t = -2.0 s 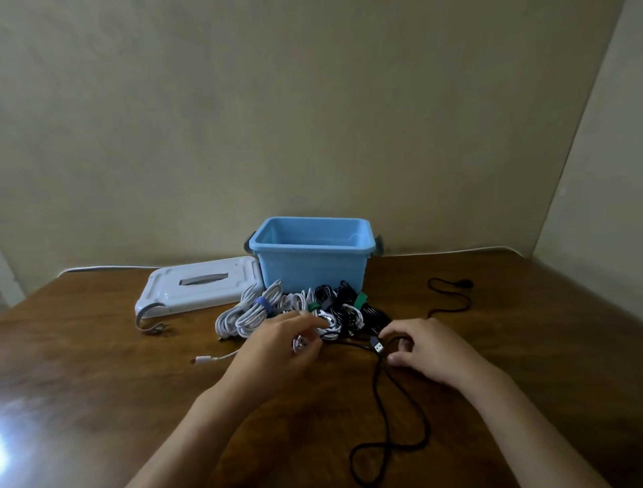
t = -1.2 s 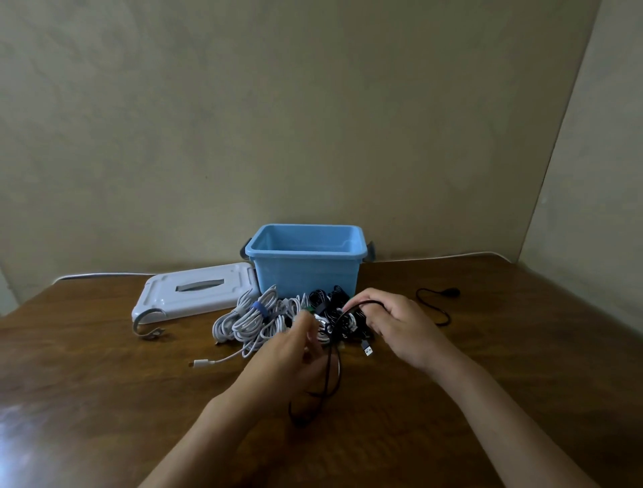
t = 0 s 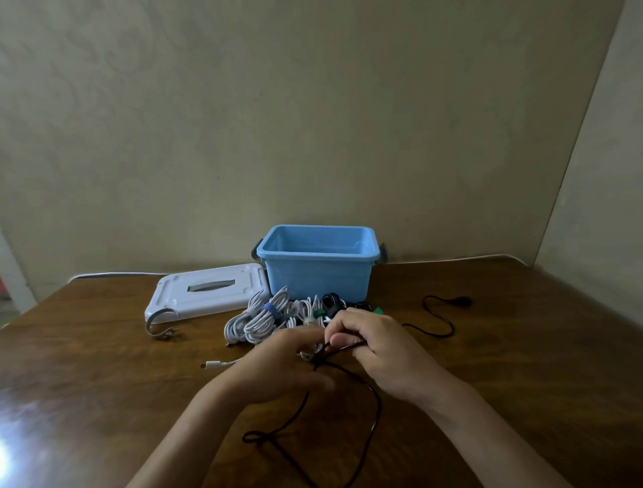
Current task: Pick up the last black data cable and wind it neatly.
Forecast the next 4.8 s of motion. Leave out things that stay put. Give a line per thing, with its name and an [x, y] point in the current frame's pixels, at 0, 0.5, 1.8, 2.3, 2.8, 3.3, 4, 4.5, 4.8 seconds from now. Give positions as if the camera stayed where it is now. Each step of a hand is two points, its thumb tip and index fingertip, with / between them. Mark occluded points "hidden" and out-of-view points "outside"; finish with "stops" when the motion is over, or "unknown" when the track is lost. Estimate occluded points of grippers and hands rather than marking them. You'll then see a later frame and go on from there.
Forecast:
black data cable: [342, 367] [349, 335] [355, 394] [352, 398] [354, 399] [317, 341] [316, 331] [312, 351] [323, 331]
left hand: [337, 380]/[349, 346] [324, 324]/[330, 329] [301, 327]/[306, 290] [290, 324]/[295, 318] [277, 315]/[293, 314] [297, 302]/[315, 314] [267, 297]/[272, 293] [285, 291]/[321, 313] [314, 321]/[316, 357]
right hand: [340, 340]/[324, 345] [366, 301]/[358, 303] [289, 321]/[292, 313] [298, 333]/[301, 333] [299, 341]/[300, 335] [294, 342]/[295, 345] [319, 332]/[330, 337] [322, 320]/[317, 331] [332, 307]/[329, 308]

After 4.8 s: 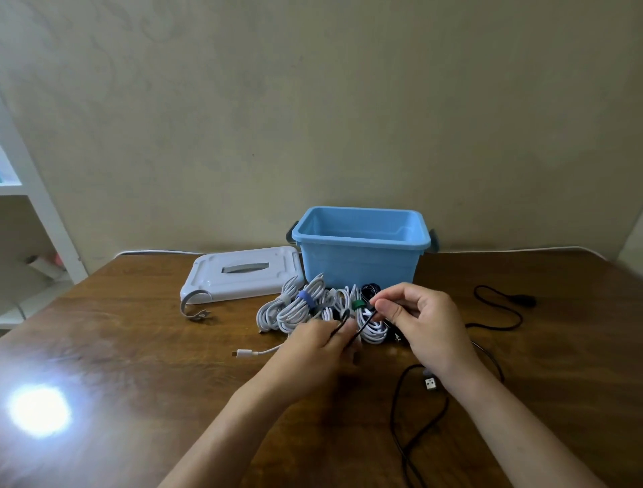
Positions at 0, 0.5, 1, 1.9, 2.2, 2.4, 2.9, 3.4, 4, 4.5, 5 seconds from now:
black data cable: [364, 327] [362, 307] [364, 323] [314, 344] [317, 364] [330, 359] [356, 321] [341, 320] [327, 300] [301, 299] [322, 363]
left hand: [354, 316]/[355, 355] [342, 298]/[331, 333] [340, 290]/[344, 320] [302, 268]/[307, 317] [309, 273]/[325, 322] [334, 295]/[346, 338] [351, 310]/[332, 346] [346, 319]/[335, 343] [346, 289]/[345, 326] [290, 267]/[309, 305] [330, 284]/[346, 332]
right hand: [375, 302]/[371, 302] [380, 292]/[382, 320] [342, 322]/[331, 320] [306, 360]/[315, 393] [332, 364]/[336, 387] [351, 351]/[354, 368] [360, 313]/[367, 321] [373, 301]/[377, 322] [335, 315]/[325, 323] [302, 360]/[313, 390] [339, 348]/[370, 350]

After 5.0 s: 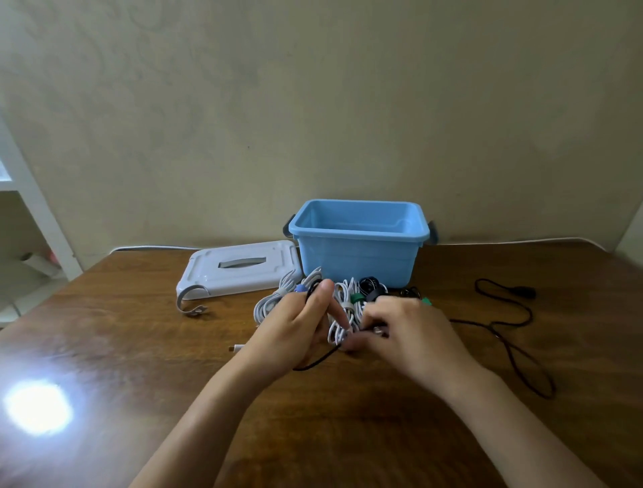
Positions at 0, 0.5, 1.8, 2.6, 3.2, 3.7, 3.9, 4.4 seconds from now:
black data cable: [320, 357] [334, 304] [301, 333] [314, 329] [337, 314] [299, 286] [320, 295] [290, 278]
left hand: [327, 277]/[344, 326] [353, 301]/[330, 346] [292, 259]/[299, 296] [314, 267]/[326, 305] [354, 313]/[339, 338] [316, 271]/[310, 314] [343, 285]/[331, 318] [301, 261]/[323, 287]
right hand: [337, 342]/[369, 343] [352, 305]/[370, 323] [307, 350]/[313, 376] [359, 299]/[368, 316] [365, 289]/[367, 305] [349, 302]/[341, 322] [332, 313]/[322, 321] [304, 365]/[303, 385]

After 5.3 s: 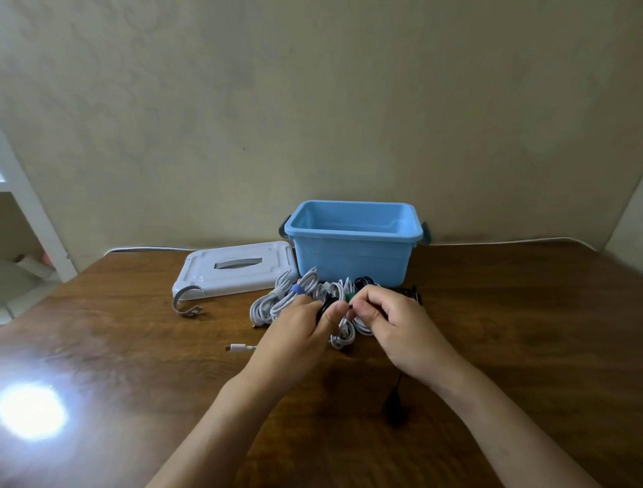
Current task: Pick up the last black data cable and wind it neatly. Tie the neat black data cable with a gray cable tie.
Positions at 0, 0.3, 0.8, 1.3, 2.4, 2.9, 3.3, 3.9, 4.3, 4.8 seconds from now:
black data cable: [325, 306] [327, 306] [318, 301] [301, 305] [321, 304] [337, 319] [343, 308] [347, 310] [249, 286] [119, 298]
left hand: [344, 302]/[335, 329] [349, 305]/[328, 328] [340, 286]/[327, 331] [296, 276]/[306, 313] [365, 325]/[345, 301] [338, 341]/[353, 317] [340, 322]/[350, 318] [358, 322]/[348, 331] [247, 295]/[234, 314] [122, 306]/[127, 326]
right hand: [353, 300]/[349, 316] [353, 295]/[356, 304] [347, 294]/[339, 295] [316, 326]/[311, 338] [336, 321]/[343, 311] [335, 317]/[330, 301] [333, 302]/[332, 291] [352, 283]/[351, 306] [289, 270]/[284, 261] [167, 303]/[181, 293]

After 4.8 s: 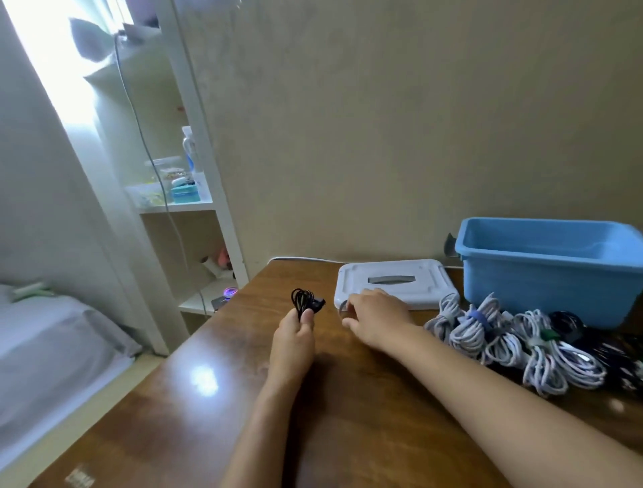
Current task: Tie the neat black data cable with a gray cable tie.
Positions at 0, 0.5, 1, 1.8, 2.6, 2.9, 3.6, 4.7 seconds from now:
black data cable: [304, 304] [305, 300] [525, 298] [609, 327] [583, 300] outside outside [637, 408]
gray cable tie: [343, 307] [347, 296] [609, 306] [593, 340] [592, 339] [621, 356] [633, 350] [618, 378]
left hand: [306, 311]/[311, 330] [308, 307]/[318, 320] [530, 307]/[540, 334] [616, 350]/[630, 373] [566, 298]/[575, 316] [635, 328]/[618, 353] outside [636, 371]/outside
right hand: [341, 313]/[349, 305] [355, 300]/[355, 310] [622, 293]/outside [623, 350]/[613, 353] [612, 361]/[593, 373] outside/[624, 367] [635, 350]/[633, 316] [633, 374]/[636, 363]

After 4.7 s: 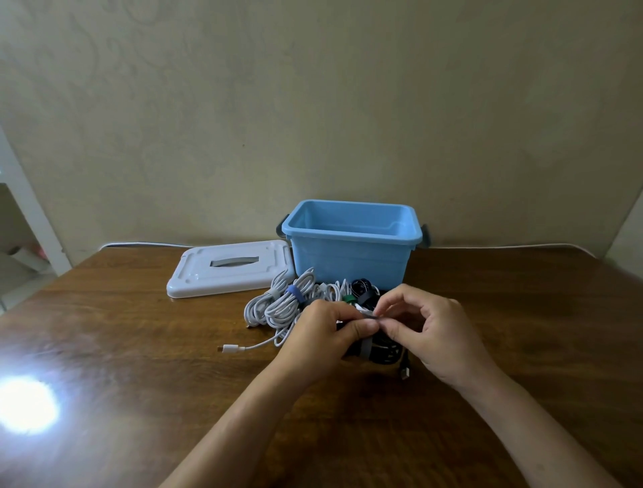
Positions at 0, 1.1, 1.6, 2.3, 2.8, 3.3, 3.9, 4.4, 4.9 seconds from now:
black data cable: [374, 348] [385, 359] [406, 350] [400, 347] [375, 319] [376, 322] [369, 320] stops
gray cable tie: [367, 327] [374, 346] [395, 318] [395, 322] [363, 291] [358, 297] [359, 291] [359, 301] [362, 303]
left hand: [378, 320]/[378, 329] [385, 333]/[379, 323] [404, 359]/[400, 356] [396, 346]/[395, 342] [372, 314]/[369, 312] [369, 314]/[361, 318] [366, 309]/[360, 311] [364, 313]/[358, 312] [367, 316]/[361, 311]
right hand: [377, 322]/[375, 314] [374, 323]/[372, 320] [394, 294]/[391, 299] [392, 285]/[390, 287] [371, 314]/[368, 307] [370, 331]/[374, 316] [371, 314]/[373, 305] [368, 333]/[379, 315] [373, 318]/[368, 310]

